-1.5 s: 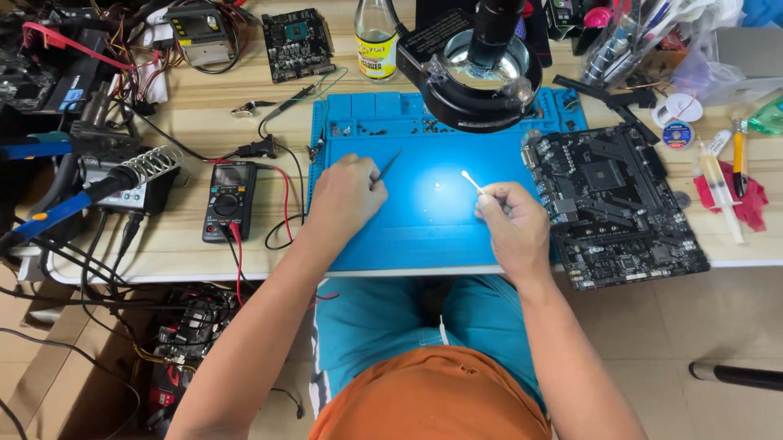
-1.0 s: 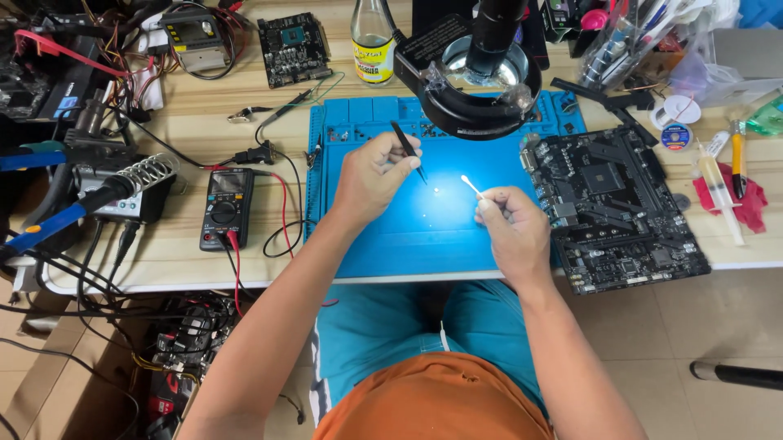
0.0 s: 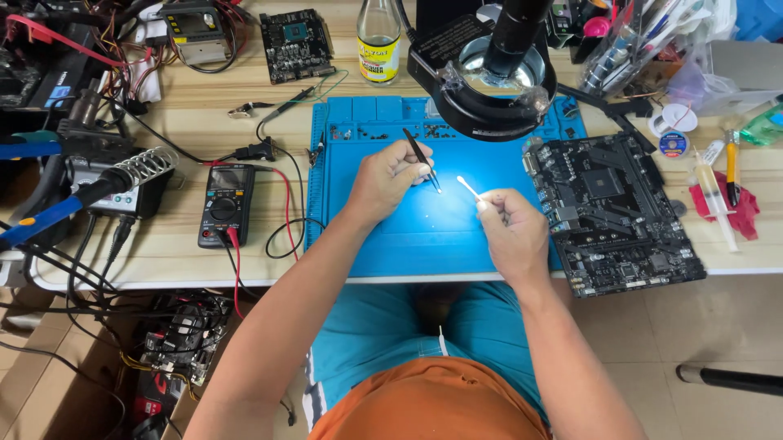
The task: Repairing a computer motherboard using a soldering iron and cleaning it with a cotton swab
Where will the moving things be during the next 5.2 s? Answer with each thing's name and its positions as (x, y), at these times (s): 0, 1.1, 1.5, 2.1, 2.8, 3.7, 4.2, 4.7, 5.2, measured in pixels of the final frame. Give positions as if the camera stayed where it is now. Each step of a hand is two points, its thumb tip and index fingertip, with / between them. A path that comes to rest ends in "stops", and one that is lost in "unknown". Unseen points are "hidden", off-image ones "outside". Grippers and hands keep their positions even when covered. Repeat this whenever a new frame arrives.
black tweezers: (421, 156) (421, 164) (420, 164) (421, 166) (420, 164) (420, 164) (423, 172) stops
left hand: (426, 166)/(429, 150) (426, 173)/(431, 161) (426, 173)/(431, 161) (424, 174)/(430, 160) (424, 173)/(429, 160) (423, 174)/(428, 159) (429, 182)/(432, 167) stops

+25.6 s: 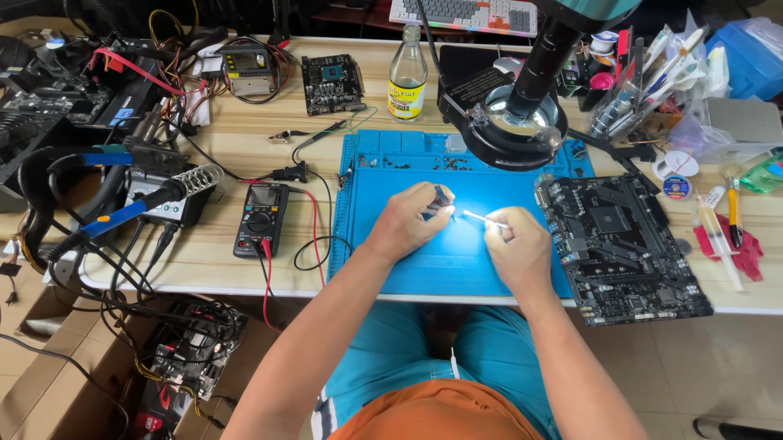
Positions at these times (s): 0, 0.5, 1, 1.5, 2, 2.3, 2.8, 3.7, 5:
black tweezers: (444, 200) (423, 180) (425, 195) (441, 182) (441, 182) (441, 182) (441, 182) (429, 180) (438, 209)
white cotton swab: (485, 219) (496, 216) (501, 215) (504, 214) (505, 215) (504, 214) (505, 214) (504, 215) (495, 218)
left hand: (450, 207)/(451, 203) (435, 195)/(439, 178) (420, 205)/(429, 186) (454, 219)/(454, 216) (460, 216)/(449, 219) (460, 214)/(445, 220) (456, 216)/(446, 222) (431, 190)/(421, 186) (450, 219)/(453, 207)
right hand: (494, 224)/(489, 220) (505, 223)/(499, 217) (509, 223)/(505, 217) (510, 222)/(508, 217) (513, 221)/(509, 216) (512, 222)/(509, 217) (512, 222)/(508, 217) (513, 224)/(511, 219) (505, 223)/(499, 218)

